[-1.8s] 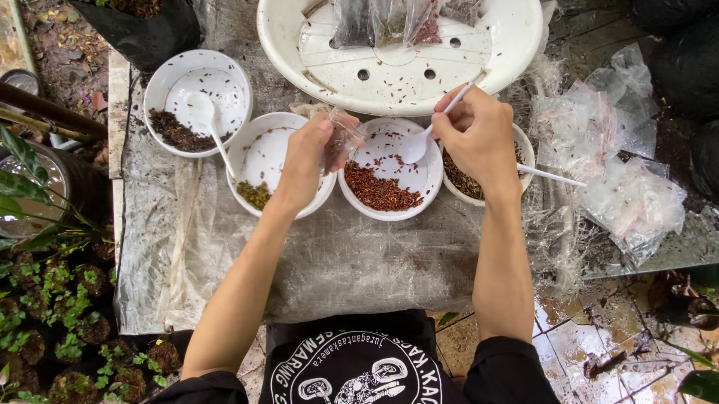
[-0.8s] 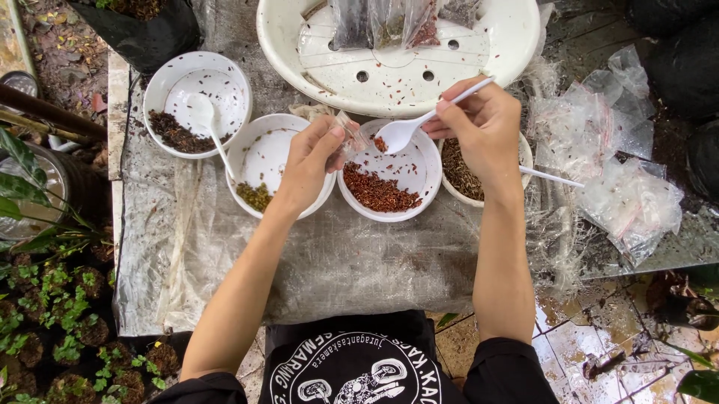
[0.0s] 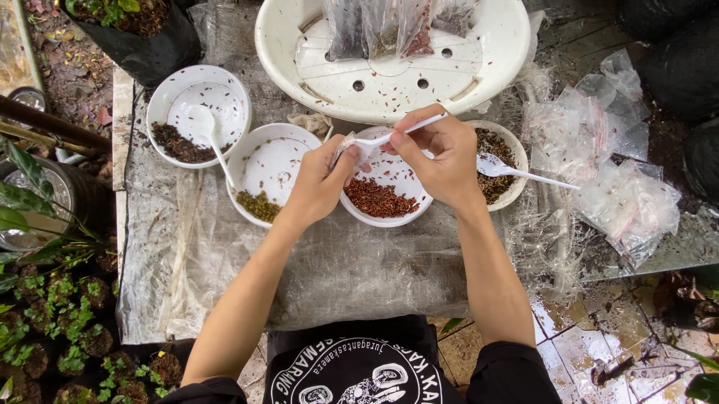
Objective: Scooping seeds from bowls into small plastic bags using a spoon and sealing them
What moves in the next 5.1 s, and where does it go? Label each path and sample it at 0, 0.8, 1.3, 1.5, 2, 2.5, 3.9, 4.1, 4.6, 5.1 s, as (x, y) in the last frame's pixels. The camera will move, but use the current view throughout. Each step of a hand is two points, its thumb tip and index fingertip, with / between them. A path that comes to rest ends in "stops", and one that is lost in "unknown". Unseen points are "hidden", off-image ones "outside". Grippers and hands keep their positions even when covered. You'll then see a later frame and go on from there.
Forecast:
white plastic spoon: (393, 136) (421, 117) (412, 124) (413, 125) (403, 132) (439, 109) (435, 120) (421, 120) (394, 140) (396, 136)
left hand: (353, 148)/(364, 161) (344, 143)/(361, 149) (358, 149)/(365, 162) (358, 150)/(371, 154) (359, 155)/(372, 156) (325, 134)/(361, 140) (341, 144)/(368, 150) (348, 145)/(370, 157) (342, 143)/(372, 146) (337, 141)/(370, 142)
right hand: (392, 134)/(397, 131) (438, 108)/(442, 106) (429, 116)/(432, 113) (428, 116)/(430, 113) (416, 123)/(419, 120) (460, 93)/(464, 92) (453, 104)/(453, 100) (434, 108)/(434, 106) (394, 142)/(397, 135) (402, 133)/(407, 130)

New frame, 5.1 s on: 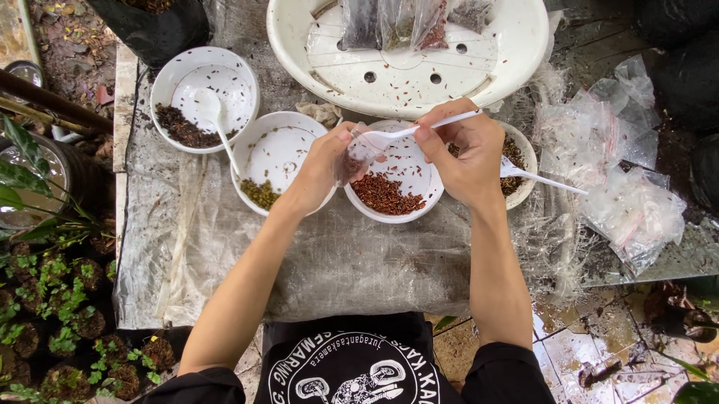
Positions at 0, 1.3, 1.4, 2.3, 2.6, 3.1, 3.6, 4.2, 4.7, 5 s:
white plastic spoon: (411, 130) (396, 145) (397, 145) (447, 112) (421, 116) (402, 133) (410, 128) (430, 120) (447, 131) (444, 123)
small zip bag with red seeds: (356, 157) (344, 140) (344, 140) (354, 144) (356, 151) (349, 143) (344, 150) (342, 142) (335, 132) (334, 135)
left hand: (351, 132)/(382, 136) (333, 119)/(358, 125) (334, 118)/(357, 126) (352, 128)/(361, 142) (352, 127)/(373, 138) (366, 144)/(373, 139) (356, 145)/(374, 137) (361, 137)/(371, 141) (346, 126)/(356, 130) (347, 127)/(357, 130)
right hand: (418, 128)/(422, 125) (404, 140)/(404, 133) (405, 141)/(404, 135) (465, 99)/(472, 97) (433, 110)/(437, 110) (403, 136)/(411, 134) (426, 126)/(434, 124) (451, 114)/(454, 111) (446, 111)/(467, 64) (449, 104)/(434, 105)

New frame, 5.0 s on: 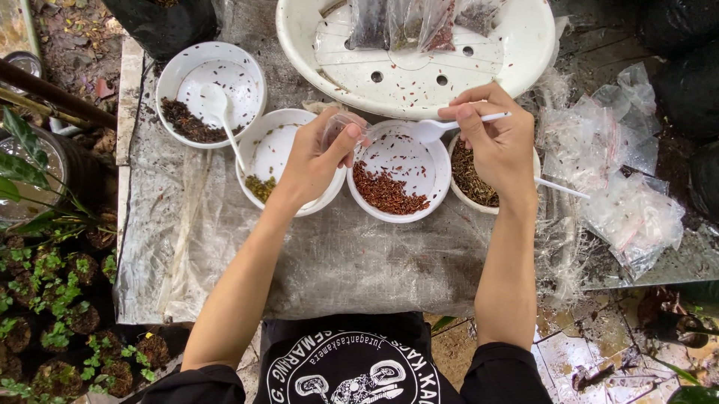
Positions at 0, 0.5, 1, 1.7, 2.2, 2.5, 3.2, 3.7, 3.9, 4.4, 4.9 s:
white plastic spoon: (452, 125) (448, 131) (455, 125) (436, 134) (423, 152) (427, 149) (423, 133) (439, 114) (434, 136) (409, 164) (409, 164)
small zip bag with red seeds: (343, 134) (346, 142) (346, 141) (349, 139) (339, 128) (347, 133) (366, 159) (352, 136) (351, 134) (365, 150) (378, 161)
left hand: (356, 126)/(365, 130) (336, 117)/(370, 125) (337, 119)/(369, 123) (339, 122)/(369, 115) (316, 107)/(359, 104) (333, 118)/(358, 108) (374, 139)/(391, 138) (357, 132)/(372, 134) (357, 127)/(371, 130) (353, 134)/(388, 134) (386, 177)/(403, 136)
right hand: (458, 106)/(442, 107) (458, 105)/(447, 85) (463, 101)/(461, 80) (434, 137)/(435, 130) (422, 154)/(423, 147) (424, 150)/(427, 143) (414, 140)/(422, 130) (452, 113)/(455, 110) (439, 135)/(456, 112) (404, 143)/(409, 120) (396, 150)/(400, 146)

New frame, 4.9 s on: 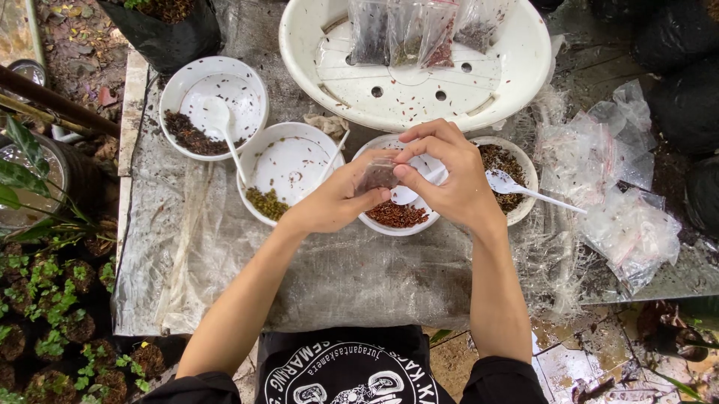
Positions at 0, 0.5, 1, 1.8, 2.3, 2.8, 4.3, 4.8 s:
small zip bag with red seeds: (377, 176) (382, 181) (391, 155) (390, 160) (381, 160) (373, 164) (431, 47) (431, 47)
left hand: (386, 192)/(402, 152) (373, 199)/(399, 147) (371, 163)/(394, 148) (368, 163)/(354, 105) (371, 160)/(373, 137) (366, 155)/(368, 149) (334, 133)/(330, 111) (349, 137)/(351, 128)
right hand: (395, 166)/(400, 162) (398, 163)/(406, 161) (423, 142)/(435, 141) (417, 143)/(425, 145) (396, 153)/(407, 154) (388, 154)/(391, 151) (474, 37)/(500, 6) (615, 122)/(616, 115)

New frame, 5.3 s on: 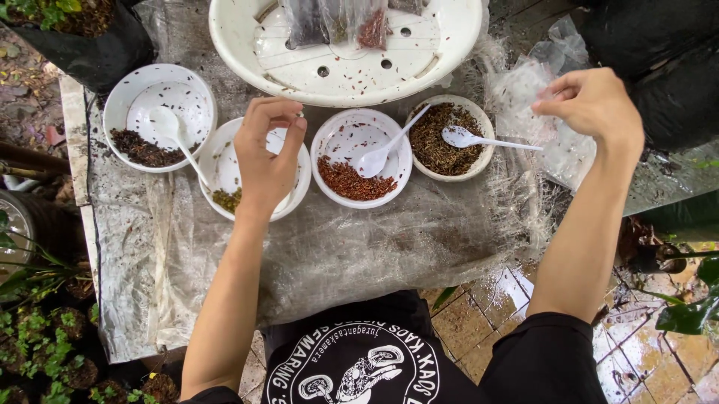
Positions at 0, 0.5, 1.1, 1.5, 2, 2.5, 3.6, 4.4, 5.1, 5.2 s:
empty clear zip bag: (528, 99) (360, 54) (309, 80) (352, 30) (354, 42) (340, 55) (300, 87) (330, 72) (299, 128) (300, 126)
small crumpled beige cloth: (265, 110) (265, 110) (265, 110) (265, 110) (260, 104) (224, 94) (283, 91) (285, 99) (254, 75) (233, 66)
left hand: (300, 118)/(300, 109) (315, 132)/(305, 110) (306, 127)/(299, 119) (272, 113)/(274, 110) (265, 111)/(262, 100) (223, 102)/(212, 93) (285, 121)/(304, 109) (277, 122)/(297, 124) (250, 107)/(268, 99) (240, 105)/(251, 85)
right hand: (532, 110)/(547, 97) (370, 86)/(386, 73) (317, 94)/(325, 90) (361, 44)/(367, 43) (363, 53)/(367, 54) (352, 60)/(358, 55) (325, 100)/(301, 84) (349, 74)/(328, 53) (319, 116)/(293, 111) (320, 115)/(293, 110)

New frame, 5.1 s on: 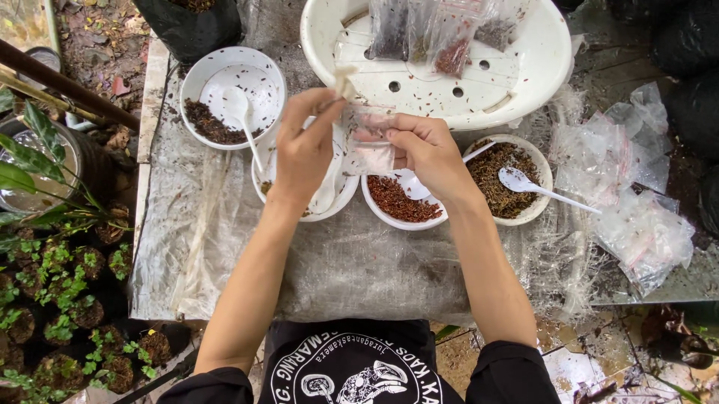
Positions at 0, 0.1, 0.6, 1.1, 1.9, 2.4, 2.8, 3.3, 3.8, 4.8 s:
empty clear zip bag: (368, 140) (372, 139) (396, 115) (345, 99) (249, 86) (323, 108) (354, 120) (339, 107) (366, 113) (239, 86)
small crumpled beige cloth: (344, 82) (326, 70) (323, 90) (313, 87) (302, 84) (375, 99) (353, 109) (355, 129) (361, 119) (320, 114)
left hand: (327, 109)/(347, 106) (318, 105)/(336, 90) (330, 110)/(325, 79) (349, 114)/(358, 93) (199, 75)/(247, 47) (295, 84)/(342, 68) (333, 104)/(372, 97) (309, 91)/(356, 82) (344, 114)/(379, 94) (197, 76)/(231, 55)
right hand: (392, 133)/(367, 123) (395, 133)/(369, 122) (408, 113)/(393, 98) (366, 139)/(352, 107) (307, 96)/(311, 92) (366, 105)/(391, 79) (360, 123)/(361, 99) (366, 136)/(354, 127) (371, 130)/(362, 122) (335, 123)/(335, 119)

